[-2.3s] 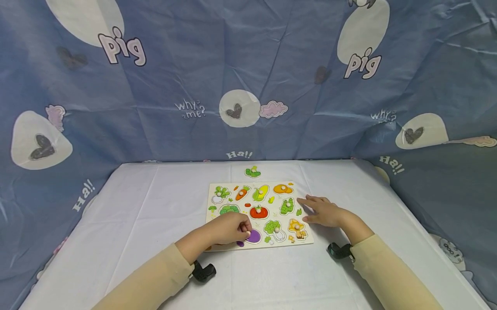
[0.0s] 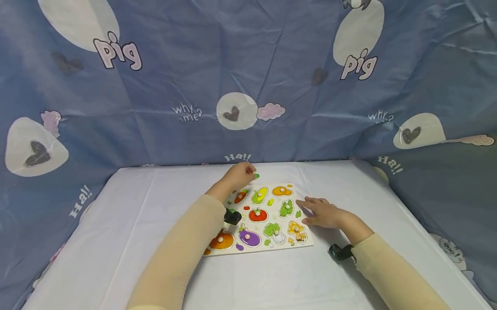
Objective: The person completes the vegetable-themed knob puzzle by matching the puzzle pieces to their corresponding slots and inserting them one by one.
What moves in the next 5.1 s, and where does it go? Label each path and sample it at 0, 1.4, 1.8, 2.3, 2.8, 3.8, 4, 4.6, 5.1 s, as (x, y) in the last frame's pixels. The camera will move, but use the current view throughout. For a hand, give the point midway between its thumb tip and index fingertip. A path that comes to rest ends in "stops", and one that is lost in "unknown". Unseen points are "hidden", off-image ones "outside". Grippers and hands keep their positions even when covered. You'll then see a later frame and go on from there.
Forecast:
green broccoli puzzle piece: (252, 175) (253, 179) (253, 180) (252, 180) (249, 174) (235, 199) (232, 208) (229, 218) (229, 221)
left hand: (250, 173) (250, 177) (251, 178) (247, 177) (245, 172) (230, 196) (228, 204) (225, 216) (226, 218)

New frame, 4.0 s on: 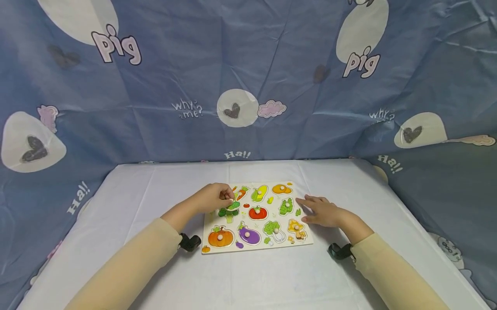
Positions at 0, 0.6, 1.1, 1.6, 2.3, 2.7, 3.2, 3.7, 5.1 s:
green broccoli puzzle piece: (232, 206) (229, 216) (229, 219) (231, 217) stops
left hand: (228, 202) (225, 214) (225, 216) (227, 216) (226, 216) (225, 214) stops

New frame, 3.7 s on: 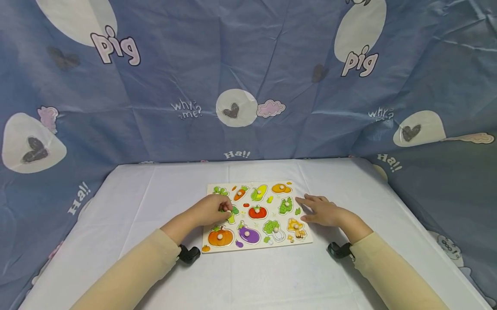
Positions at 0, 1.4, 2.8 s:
left hand: (226, 214) (223, 213) (212, 212)

